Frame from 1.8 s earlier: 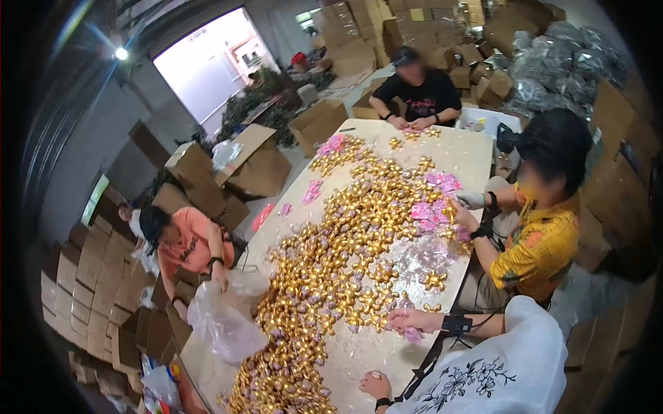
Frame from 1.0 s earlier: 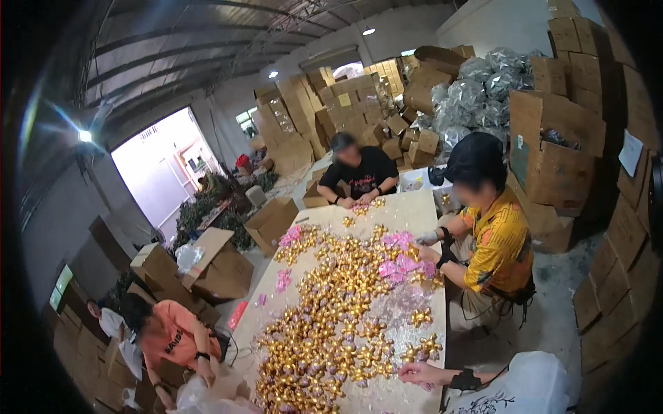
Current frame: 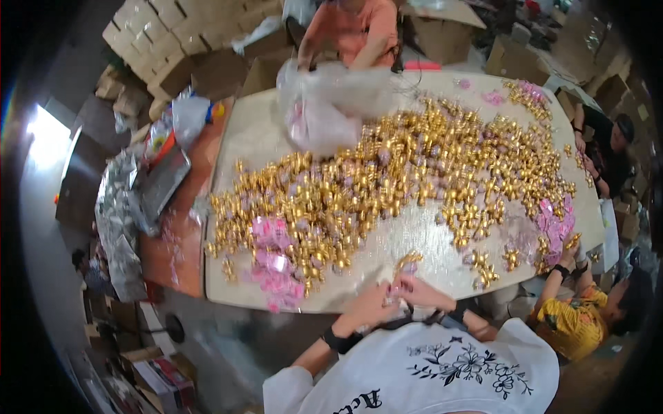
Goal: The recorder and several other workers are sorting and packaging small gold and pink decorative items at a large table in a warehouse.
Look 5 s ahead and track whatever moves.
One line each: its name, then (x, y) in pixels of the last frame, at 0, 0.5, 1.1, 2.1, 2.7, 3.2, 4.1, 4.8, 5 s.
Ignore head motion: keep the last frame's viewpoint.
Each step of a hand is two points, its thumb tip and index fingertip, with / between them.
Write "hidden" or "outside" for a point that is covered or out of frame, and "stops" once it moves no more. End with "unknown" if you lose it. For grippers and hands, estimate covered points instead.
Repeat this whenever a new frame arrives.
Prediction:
gold bear figurine with glittery head: (390, 300) (387, 298) (317, 317) (293, 313) (300, 325) hidden hidden (319, 315) (311, 343)
gold bear figurine with glittery head: (408, 263) (433, 263) (346, 297) (310, 293) (325, 303) (312, 314) (349, 305) (347, 286) (307, 302)
left hand: (397, 304)/(387, 291) (396, 300)/(386, 289) (325, 319)/(321, 307) (297, 317)/(293, 304) (305, 332)/(302, 313) (297, 345)/(298, 329) (317, 314)/(314, 298) (256, 279)/(265, 260) (216, 286)/(220, 264)
right hand: (392, 293)/(393, 290) (412, 290)/(413, 289) (321, 316)/(324, 315) (295, 309)/(298, 307) (302, 320)/(303, 317) (296, 339)/(298, 336) (334, 304)/(323, 312) (331, 291)/(329, 287) (304, 306)/(305, 320)

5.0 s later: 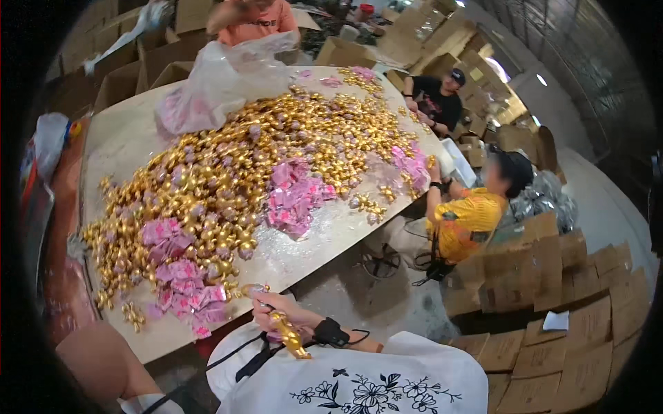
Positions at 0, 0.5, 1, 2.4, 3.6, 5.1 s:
gold bear figurine with glittery head: (287, 333) (269, 341) (267, 339) (326, 263) (339, 278) (336, 272)
gold bear figurine with glittery head: (254, 290) (245, 287) (271, 280) (363, 223) (362, 231) (347, 228)
left hand: (166, 285)/(165, 241) (273, 287)/(274, 252) (297, 287)/(295, 256) (337, 271)/(329, 254) (346, 282)/(336, 270) (496, 224)/(591, 162)
right hand: (253, 296)/(264, 312) (235, 292)/(245, 314) (243, 288)/(252, 307) (346, 250)/(341, 248) (348, 269)/(345, 268) (335, 230)/(329, 245)

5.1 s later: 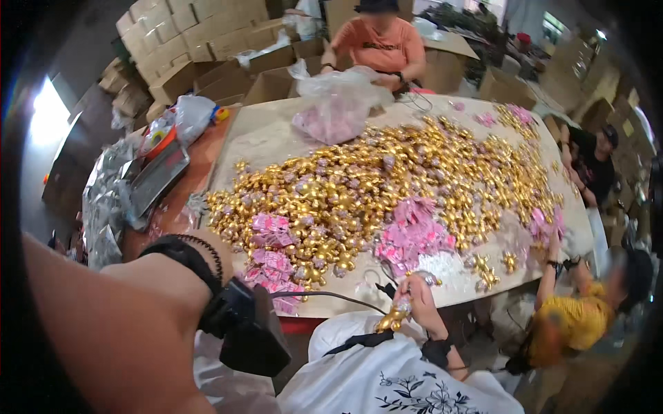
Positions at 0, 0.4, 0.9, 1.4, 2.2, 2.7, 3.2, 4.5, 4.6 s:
gold bear figurine with glittery head: (394, 316) (394, 312) hidden hidden (389, 315) (390, 301) (394, 313) (381, 309) (382, 309)
gold bear figurine with glittery head: (427, 278) (429, 275) (426, 274) (441, 286) (414, 276) (409, 273) (426, 277) (436, 276) (435, 276)
left hand: (261, 375)/outside outside/(121, 413) unknown
right hand: (413, 277)/(403, 288) (413, 275)/(403, 287) (412, 276)/(406, 286) (423, 286)/(419, 293) (396, 281)/(390, 293) (395, 276)/(388, 289) (408, 283)/(401, 290) (400, 305)/(397, 303) (400, 306)/(397, 305)

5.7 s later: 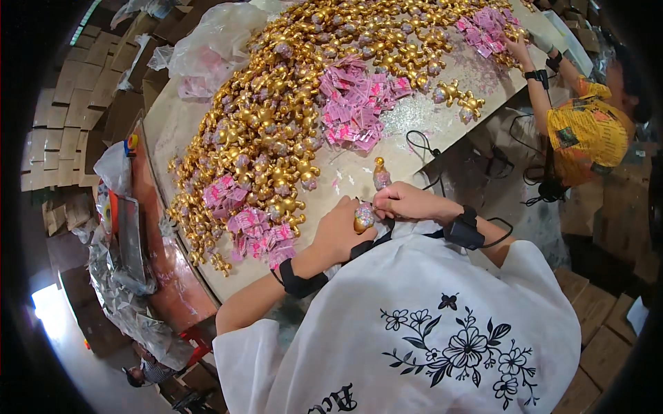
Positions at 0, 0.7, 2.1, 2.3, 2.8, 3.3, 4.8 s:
gold bear figurine with glittery head: (381, 174) (381, 177) (377, 185) (377, 187) (375, 185) (368, 191) (405, 133)
left hand: (374, 229)/(359, 213) (383, 217)/(356, 216) (374, 226)/(357, 218) (375, 229)/(358, 221) (382, 228)/(356, 222) (381, 225)/(351, 224) (360, 186)/(354, 180)
right hand: (375, 204)/(385, 216) (379, 201)/(386, 216) (378, 214)/(382, 218) (377, 215)/(382, 221) (383, 219)/(386, 223) (380, 221)/(381, 228) (382, 162)/(375, 162)

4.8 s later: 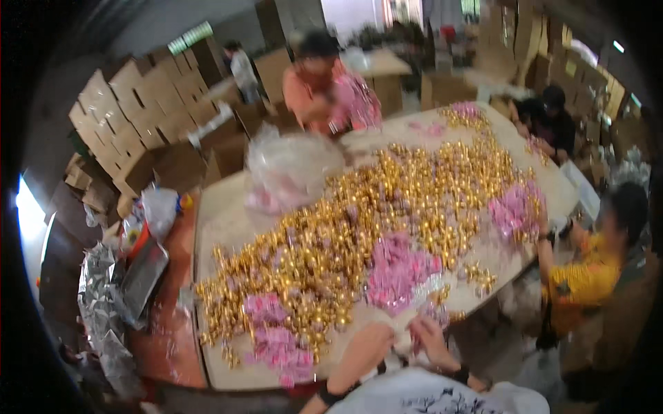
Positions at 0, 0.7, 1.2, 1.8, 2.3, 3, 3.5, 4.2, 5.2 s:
gold bear figurine with glittery head: hidden hidden hidden (329, 234) (207, 283) (374, 307) (371, 244) (395, 270) (409, 352)
gold bear figurine with glittery head: (435, 307) (396, 316) (414, 303) (431, 219) (575, 195) (535, 210) (476, 289) (436, 321) (476, 288)
small bunch of pink tags: hidden hidden hidden (435, 268) (518, 216) (424, 228) (423, 251) (428, 272) (429, 347)
left hand: (396, 341)/(391, 336) (356, 327)/(350, 316) (360, 323)/(353, 312) (338, 245)/(335, 231) (209, 295)/(174, 265) (386, 298)/(416, 244) (392, 246)/(362, 223) (408, 290)/(403, 262) (414, 360)/(417, 330)
right hand: (413, 326)/(407, 325) (400, 327)/(398, 337) (418, 308)/(418, 325) (428, 243)/(418, 254) (531, 192)/(522, 189) (474, 230)/(429, 224) (413, 246)/(409, 242) (418, 264)/(417, 254) (419, 337)/(420, 331)

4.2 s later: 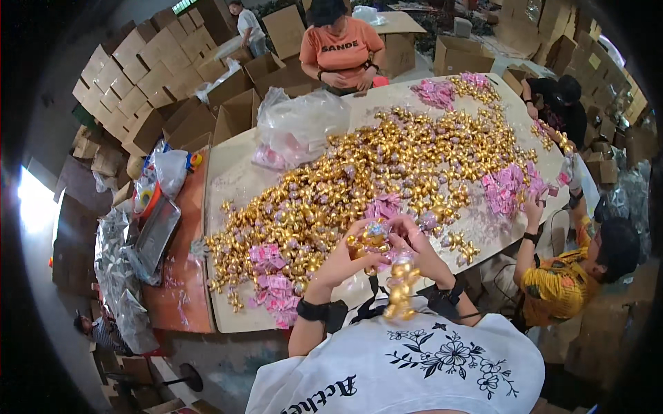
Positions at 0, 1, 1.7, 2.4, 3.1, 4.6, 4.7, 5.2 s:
gold bear figurine with glittery head: (370, 239) (380, 311) (385, 322) (386, 313) (370, 299) (361, 284) (358, 283) (373, 293)
gold bear figurine with glittery head: (401, 288) (444, 264) (440, 267) (393, 265) (399, 255) hidden hidden hidden
small bunch of pink tags: (399, 244) (397, 308) (402, 318) (403, 313) (395, 309) (377, 295) (375, 294) hidden
left hand: (379, 258)/(378, 233) (384, 318)/(390, 291) (386, 330)/(396, 308) (392, 325)/(393, 305) (386, 298)/(385, 292) (376, 282)/(371, 279) (372, 280)/(367, 277) (385, 297)/(381, 285)
right hand: (391, 236)/(391, 227) (390, 298)/(390, 293) (404, 308)/(395, 309) (400, 305)/(394, 302) (389, 301)/(389, 294) (376, 285)/(373, 280) (376, 282)/(374, 281) (383, 292)/(381, 288)

